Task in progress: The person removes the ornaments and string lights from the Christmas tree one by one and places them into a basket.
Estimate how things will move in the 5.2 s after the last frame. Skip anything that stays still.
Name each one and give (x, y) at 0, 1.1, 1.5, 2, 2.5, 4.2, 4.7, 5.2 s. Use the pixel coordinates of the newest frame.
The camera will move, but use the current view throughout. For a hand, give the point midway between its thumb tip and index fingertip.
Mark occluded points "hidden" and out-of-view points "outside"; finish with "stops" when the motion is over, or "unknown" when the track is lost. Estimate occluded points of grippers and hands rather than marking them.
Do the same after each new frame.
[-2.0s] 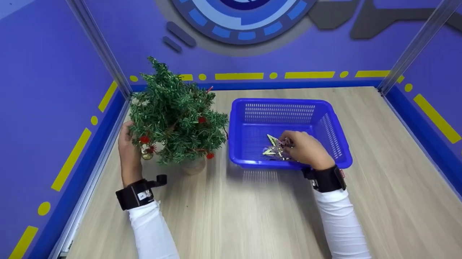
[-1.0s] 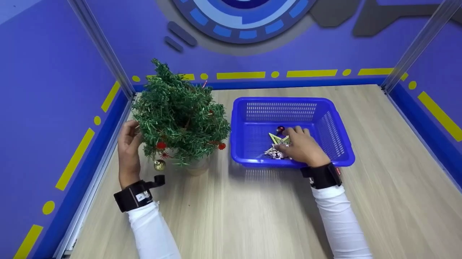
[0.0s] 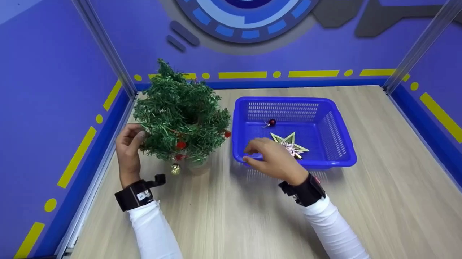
gold ball ornament: (175, 168) (175, 168) (181, 168) (181, 180) (178, 173) hidden hidden hidden
right hand: (246, 160) (202, 178) (184, 174) (182, 185) (180, 178) (278, 136) (235, 142) (232, 129)

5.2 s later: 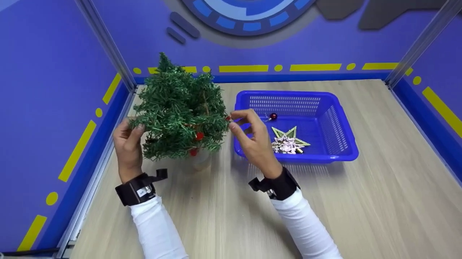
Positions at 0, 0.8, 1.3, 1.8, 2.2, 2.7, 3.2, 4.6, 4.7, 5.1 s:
left hand: (147, 127) (126, 117) (150, 121) (146, 134) (138, 121) (159, 133) (158, 135) (145, 125) (137, 119) (144, 122)
right hand: (233, 122) (246, 118) (246, 118) (246, 119) (247, 119) (246, 119) (245, 121) (239, 124) (239, 124) (236, 126)

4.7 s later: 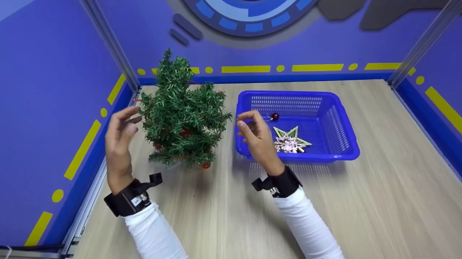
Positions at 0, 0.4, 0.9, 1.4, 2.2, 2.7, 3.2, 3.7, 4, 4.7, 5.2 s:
red string lights with clear battery box: (170, 165) (170, 165) (170, 165) (170, 165) (170, 165) (170, 165) (170, 165) (193, 178) (197, 186) (210, 162) (211, 169)
left hand: (141, 118) (147, 121) (156, 132) (141, 114) (147, 120) (152, 130) (149, 126) (155, 131) (155, 132) (151, 127) (153, 132)
right hand: (240, 123) (238, 125) (234, 127) (229, 132) (234, 123) (231, 121) (234, 142) (200, 186) (204, 194) (231, 161) (226, 167)

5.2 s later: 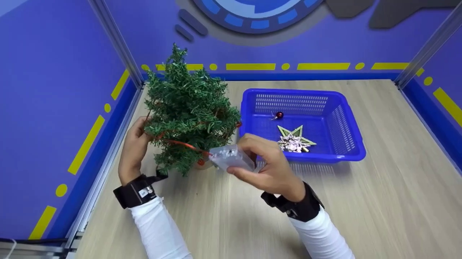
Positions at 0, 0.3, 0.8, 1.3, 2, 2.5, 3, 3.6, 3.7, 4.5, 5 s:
small green Christmas tree: (191, 114) (191, 114) (191, 114) (191, 115) (191, 114) (191, 114) (190, 108) (197, 105) (194, 104) (189, 108) (189, 109)
red string lights with clear battery box: (231, 158) (235, 149) (238, 144) (236, 143) (234, 143) (234, 144) (235, 142) (227, 152) (226, 151) (231, 144) (241, 132)
left hand: (157, 127) (163, 128) (167, 126) (169, 125) (162, 122) (161, 124) (168, 118) (172, 120) (170, 121) (171, 133) (166, 129)
right hand: (232, 163) (237, 156) (241, 151) (239, 152) (237, 153) (235, 154) (236, 152) (230, 160) (230, 160) (236, 153) (257, 139)

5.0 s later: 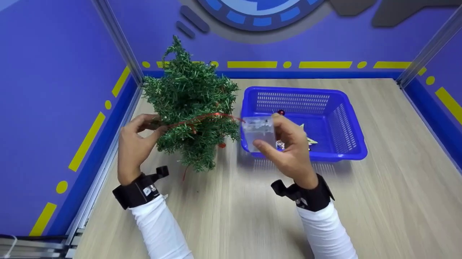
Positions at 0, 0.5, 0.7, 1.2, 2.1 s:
red string lights with clear battery box: (258, 133) (289, 122) (294, 117) (298, 120) hidden
left hand: (167, 126) (158, 122) (152, 112) (158, 116) unknown
right hand: (259, 137) (287, 122) (293, 119) (299, 123) unknown

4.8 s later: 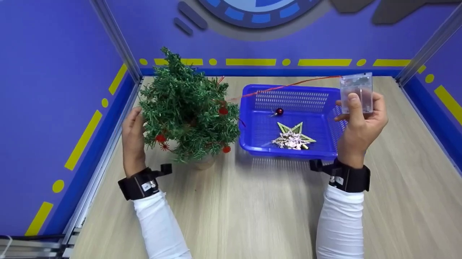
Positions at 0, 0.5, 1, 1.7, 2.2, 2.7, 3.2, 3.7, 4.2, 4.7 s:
small green Christmas tree: (188, 110) (189, 112) (188, 113) (188, 113) (188, 113) (190, 105) (192, 101) stops
red string lights with clear battery box: (357, 92) (376, 94) (362, 95) (323, 108) (316, 115) (303, 99) (297, 100) (297, 139) (255, 99) (235, 79)
left hand: (148, 119) (149, 117) (149, 119) (147, 106) (147, 111) (152, 104) stops
right hand: (356, 97) (374, 96) (359, 98) (326, 107) (320, 122) (313, 107) (311, 111) (295, 120) (261, 112) (243, 87)

